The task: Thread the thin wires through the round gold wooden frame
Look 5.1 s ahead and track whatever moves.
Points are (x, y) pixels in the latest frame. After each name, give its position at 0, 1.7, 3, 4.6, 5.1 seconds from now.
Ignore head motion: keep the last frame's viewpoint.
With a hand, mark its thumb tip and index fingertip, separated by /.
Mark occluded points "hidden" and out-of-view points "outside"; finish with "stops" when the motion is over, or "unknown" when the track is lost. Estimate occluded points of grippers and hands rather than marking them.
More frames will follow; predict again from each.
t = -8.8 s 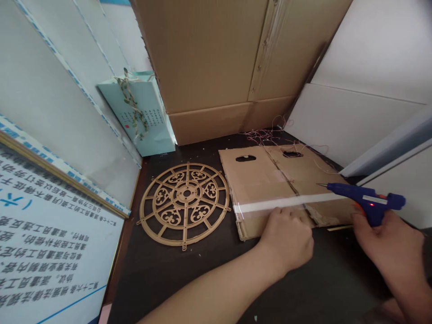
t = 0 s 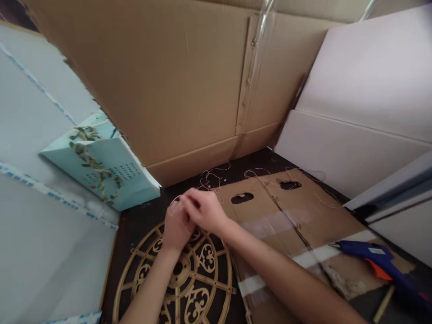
thin pink and white wire: (184, 197) (135, 187) (170, 182) hidden hidden
tangled bundle of thin wires: (211, 180) (130, 233) (155, 265) (168, 294) (253, 182)
right hand: (184, 202)/(186, 208) (244, 175)/(246, 177) (187, 205)/(200, 203) (171, 301)/(194, 297) (261, 174)/(281, 183)

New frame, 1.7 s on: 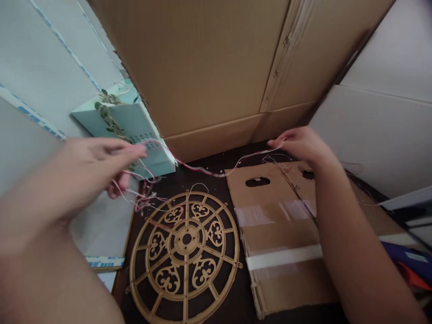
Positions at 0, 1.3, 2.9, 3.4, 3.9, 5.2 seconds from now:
thin pink and white wire: (152, 153) (188, 141) hidden hidden (148, 216) (232, 198)
tangled bundle of thin wires: (147, 195) (174, 219) (181, 247) (274, 160) (294, 153) (293, 158)
right hand: (263, 153)/(265, 156) (204, 169)/(216, 170) (182, 255)/(202, 256) (286, 150)/(309, 163) (287, 157)/(311, 157) (261, 261)/(265, 251)

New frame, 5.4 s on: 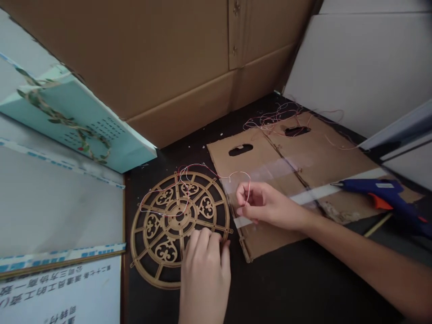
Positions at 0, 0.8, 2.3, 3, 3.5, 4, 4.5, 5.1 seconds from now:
round gold wooden frame: (180, 217) hidden (191, 212) (191, 212) (190, 212) (190, 213) (188, 214) (188, 218)
thin pink and white wire: (199, 168) (193, 166) (199, 170) (198, 169) (197, 170) (195, 171) (193, 173) (192, 176)
right hand: (236, 217)/(243, 208) (231, 224)/(228, 223) (240, 239)/(235, 239) (238, 244)/(238, 245) (237, 239)/(237, 242) (239, 237)/(242, 245) (235, 237)/(238, 237) (234, 240)/(237, 241)

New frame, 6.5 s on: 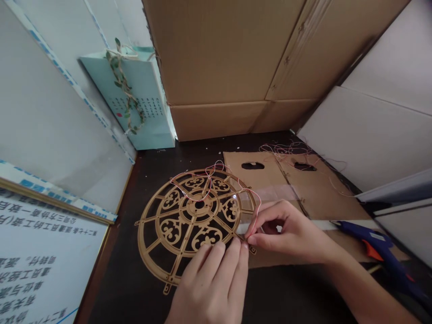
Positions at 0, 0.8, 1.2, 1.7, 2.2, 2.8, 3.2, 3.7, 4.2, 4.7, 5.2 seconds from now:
round gold wooden frame: (199, 206) (203, 207) (205, 198) (212, 191) (212, 191) (214, 190) stops
thin pink and white wire: (218, 169) (219, 171) (219, 163) (218, 158) (218, 158) (221, 157) (222, 156) (223, 156) (225, 155) stops
left hand: (233, 269)/(246, 249) (235, 275)/(246, 255) (241, 237)/(243, 240) (248, 219)/(249, 222) (249, 219)/(249, 222) (249, 218)/(250, 223) (251, 219)/(250, 223) (252, 219)/(258, 212) (255, 218)/(259, 217) (254, 219)/(259, 218) (254, 221)/(260, 226)
right hand: (249, 249)/(247, 241) (253, 245)/(253, 248) (257, 227)/(252, 230) (260, 214)/(255, 214) (257, 209)/(259, 207) (258, 209)/(268, 208) (258, 201)/(269, 204) (256, 194)/(258, 199) (258, 194)/(259, 197) (258, 192)/(258, 198) (257, 191)/(261, 203)

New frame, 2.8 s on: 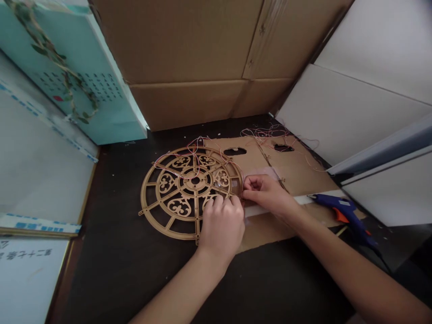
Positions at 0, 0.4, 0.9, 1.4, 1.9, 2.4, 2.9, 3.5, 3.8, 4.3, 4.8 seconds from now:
round gold wooden frame: (195, 183) (195, 181) (195, 181) (196, 181) (196, 181) (197, 182) (197, 182) (200, 183) (188, 193) (174, 207) (176, 206)
thin pink and white wire: (199, 146) (200, 144) (201, 144) (204, 143) (204, 142) (205, 142) (206, 143) (208, 144) (211, 147) (209, 157) (210, 159)
left hand: (233, 206)/(235, 210) (236, 207)/(235, 211) (237, 206)/(242, 199) (240, 205)/(243, 203) (239, 206)/(243, 205) (239, 208)/(244, 213) (239, 209)/(244, 214) (247, 213)/(249, 214) (230, 175)/(228, 180) (219, 189)/(222, 193) (224, 195)/(226, 198)
right hand: (242, 195)/(252, 193) (241, 188)/(253, 189) (239, 181)/(241, 186) (241, 180)/(242, 183) (241, 179)/(241, 184) (240, 178)/(245, 189) (240, 179)/(244, 188) (240, 176)/(248, 190) (235, 189)/(245, 200) (227, 214)/(240, 226) (232, 199)/(229, 200)

